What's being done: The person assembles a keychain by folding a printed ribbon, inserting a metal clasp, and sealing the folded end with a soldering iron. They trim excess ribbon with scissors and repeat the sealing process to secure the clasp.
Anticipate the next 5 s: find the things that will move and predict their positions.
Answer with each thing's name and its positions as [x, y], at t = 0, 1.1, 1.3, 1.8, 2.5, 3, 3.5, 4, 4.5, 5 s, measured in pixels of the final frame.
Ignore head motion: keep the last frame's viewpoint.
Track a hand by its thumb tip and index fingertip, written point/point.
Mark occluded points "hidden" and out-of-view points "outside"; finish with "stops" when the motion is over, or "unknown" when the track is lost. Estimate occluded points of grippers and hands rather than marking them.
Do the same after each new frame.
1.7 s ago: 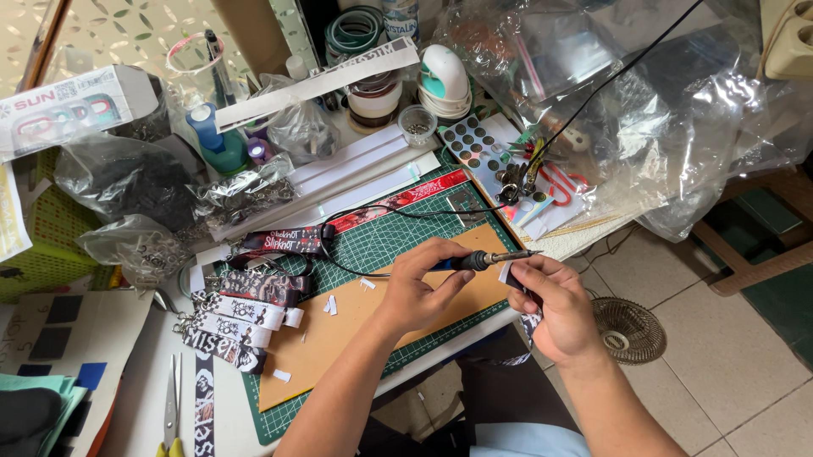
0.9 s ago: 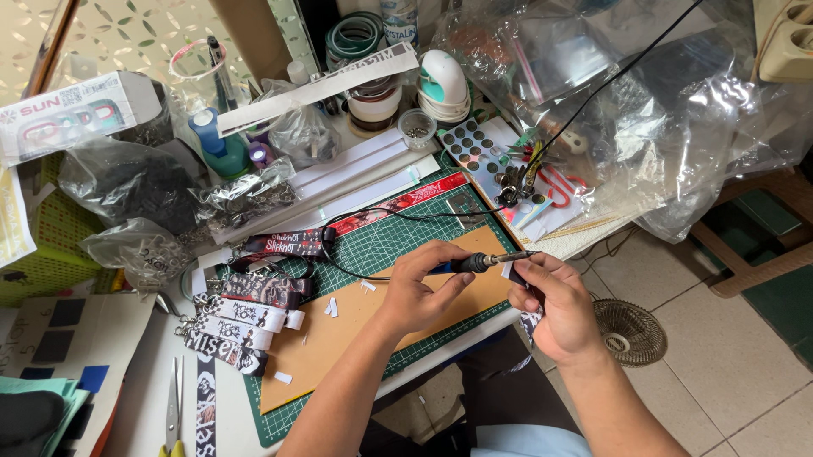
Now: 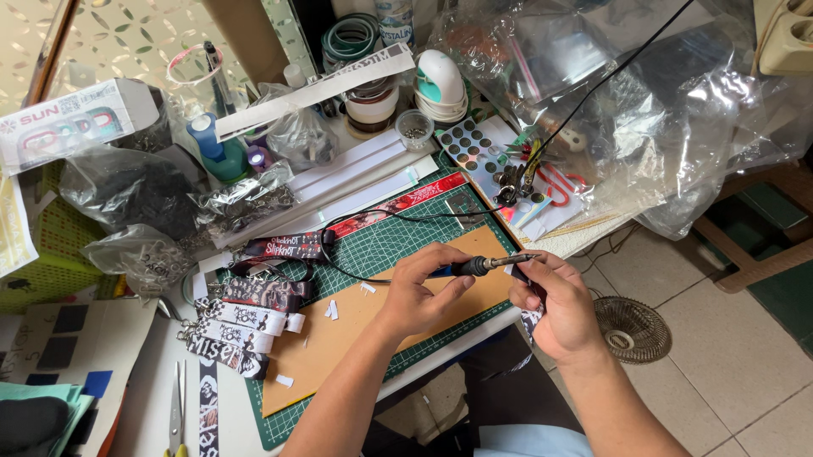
blue-handled soldering iron: [462, 268] [465, 270] [464, 270] [432, 243] [456, 193] [457, 196] [447, 188] stops
black printed Misery ribbon: [530, 294] [532, 306] [530, 308] [521, 303] [545, 386] [545, 378] [538, 334] [502, 370] [509, 364] [448, 364]
left hand: [470, 281]/[468, 261] [472, 284]/[472, 264] [473, 284]/[471, 264] [443, 259]/[441, 238] [448, 204]/[470, 192] [444, 194]/[464, 188] [492, 266]/[498, 251] [488, 412]/[471, 359] [425, 409]/[430, 385] [446, 383]/[429, 326]
right hand: [530, 262]/[522, 267] [532, 260]/[522, 260] [531, 260]/[521, 259] [534, 254]/[528, 250] [532, 349]/[527, 356] [535, 336]/[529, 346] [546, 315]/[541, 303] [505, 337]/[494, 329] [616, 300]/[599, 309] [453, 368]/[449, 360]

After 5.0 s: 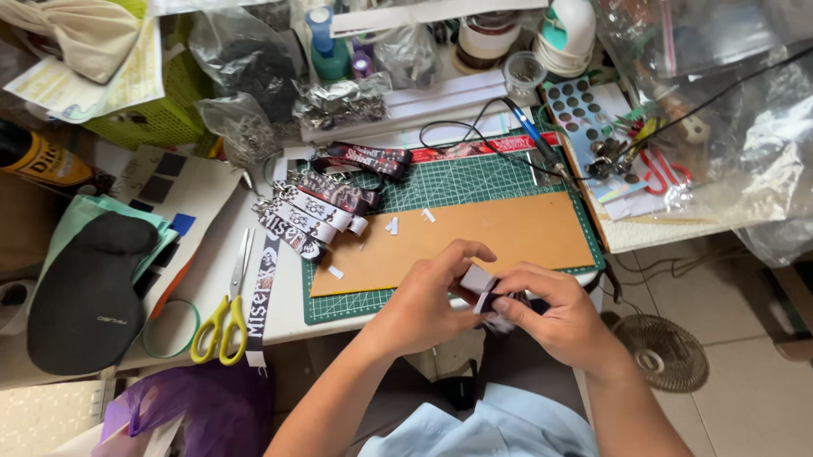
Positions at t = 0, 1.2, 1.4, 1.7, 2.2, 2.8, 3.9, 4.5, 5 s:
black printed Misery ribbon: [495, 302] [492, 298] [490, 286] [477, 270] [471, 272] [477, 291] [487, 301] [479, 305] [469, 311]
left hand: [488, 318]/[488, 260] [464, 285]/[466, 271] [441, 273]/[443, 260] [417, 253]/[419, 243] [409, 247]/[403, 232] [465, 298]/[458, 283] [469, 303]/[475, 290] [466, 307]/[466, 281] [454, 307]/[463, 298]
right hand: [498, 307]/[497, 299] [493, 312]/[498, 298] [508, 304]/[504, 285] [534, 281]/[527, 263] [536, 298]/[530, 273] [487, 306]/[486, 284] [485, 308]/[485, 289] [490, 308]/[483, 293] [473, 304]/[467, 293]

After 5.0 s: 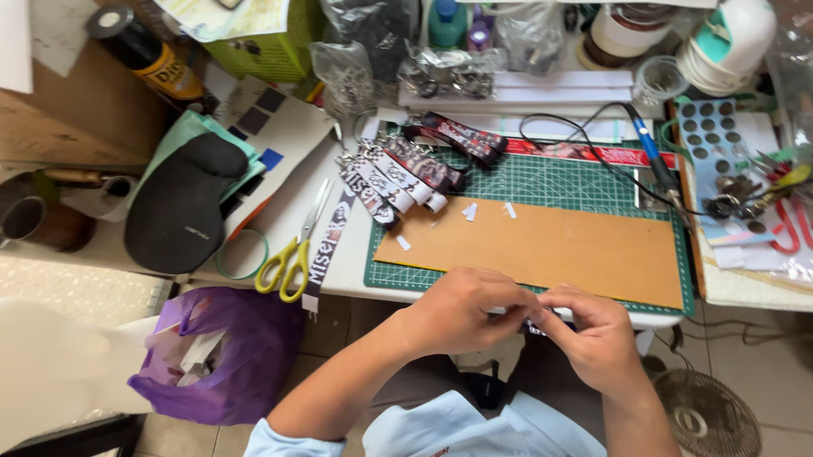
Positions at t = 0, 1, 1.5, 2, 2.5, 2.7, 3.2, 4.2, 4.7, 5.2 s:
black printed Misery ribbon: [533, 322] [574, 319] [564, 286] [564, 304] [560, 313] [583, 333] [610, 313] [551, 344] [555, 356] [552, 360]
metal swivel clasp: hidden hidden hidden [546, 290] [550, 310] [558, 319] [552, 346] [541, 364] [550, 376] [525, 401]
left hand: [523, 315]/[536, 309] [423, 150]/[411, 150] [497, 231]/[500, 206] [534, 302]/[542, 292] [555, 328]/[557, 314] [547, 346]/[554, 321] [547, 353]/[546, 350] [533, 343]/[537, 344] [534, 351]/[542, 351] [528, 366]/[534, 352]
right hand: [536, 316]/[532, 303] [579, 301]/[577, 286] [564, 288]/[567, 278] [553, 295]/[565, 287] [558, 313]/[568, 306] [562, 313]/[571, 308] [556, 340]/[576, 339] [552, 345]/[560, 341] [553, 353]/[562, 347] [541, 383]/[550, 352]

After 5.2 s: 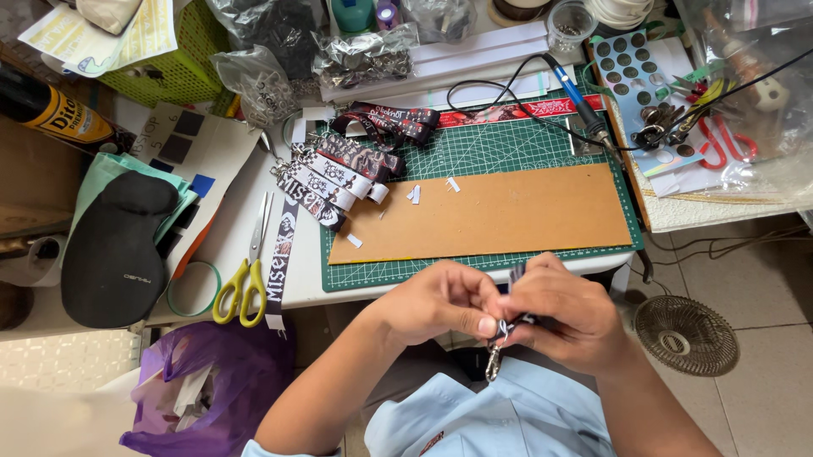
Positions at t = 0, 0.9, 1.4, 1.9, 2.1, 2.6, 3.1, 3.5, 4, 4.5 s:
black printed Misery ribbon: [511, 317] [512, 298] [513, 293] [507, 277] [501, 278] [524, 295] [528, 299] [528, 293] [523, 304] [515, 339]
metal swivel clasp: [493, 363] [489, 299] [488, 259] [529, 280] [543, 279] [566, 305] hidden hidden hidden hidden
left hand: [492, 329]/[496, 314] [485, 305]/[482, 296] [492, 278]/[494, 259] [496, 285]/[503, 260] [503, 288]/[505, 232] [510, 303]/[520, 287] [513, 301]/[517, 288] [505, 307]/[514, 295] [510, 313]/[515, 294] [512, 315]/[513, 300]
right hand: [503, 342]/[505, 311] [503, 309]/[506, 296] [513, 279]/[506, 271] [516, 285]/[516, 255] [525, 280]/[523, 267] [528, 294]/[533, 286] [534, 299]/[532, 285] [535, 292]/[535, 280] [534, 304]/[531, 294] [529, 313]/[528, 301]

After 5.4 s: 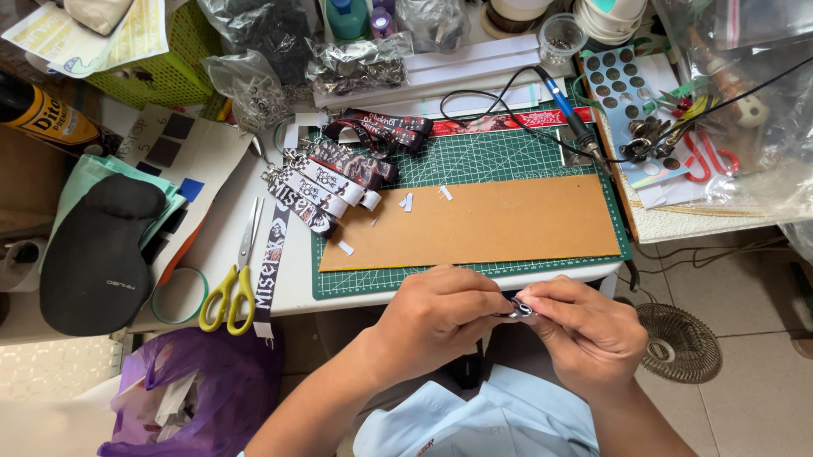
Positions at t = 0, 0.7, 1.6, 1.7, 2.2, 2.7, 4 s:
black printed Misery ribbon: [518, 310] [518, 312] [496, 353] [490, 361] [495, 356] [493, 340] [478, 292]
left hand: [507, 324]/[510, 309] [488, 321]/[511, 310] [505, 319]/[511, 307] [504, 318]/[508, 307] [499, 321]/[502, 311] [510, 350]/[506, 287] [499, 311]/[504, 290]
right hand: [525, 311]/[528, 302] [526, 314]/[528, 300] [522, 321]/[525, 308] [521, 320]/[524, 309] [515, 319]/[520, 306] [520, 296]/[515, 285] [511, 302]/[503, 290]

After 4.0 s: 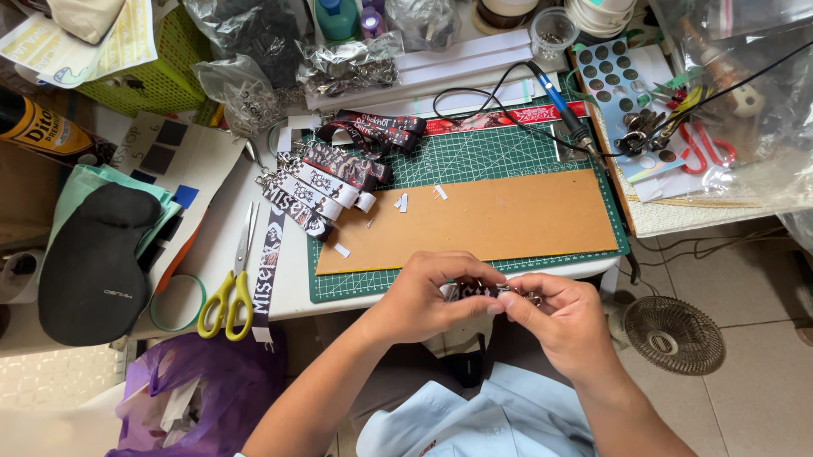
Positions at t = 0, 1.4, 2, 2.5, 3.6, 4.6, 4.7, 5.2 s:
black printed Misery ribbon: [475, 291] [469, 271] [458, 235] [413, 231] [482, 243] [489, 245] [491, 247] [486, 241]
left hand: [495, 309]/[500, 288] [490, 238]/[491, 232] [439, 231]/[435, 221] [488, 257]/[492, 244] [486, 265]/[493, 253] stops
right hand: [509, 299]/[501, 287] [516, 261]/[501, 245] [521, 265]/[496, 248] stops

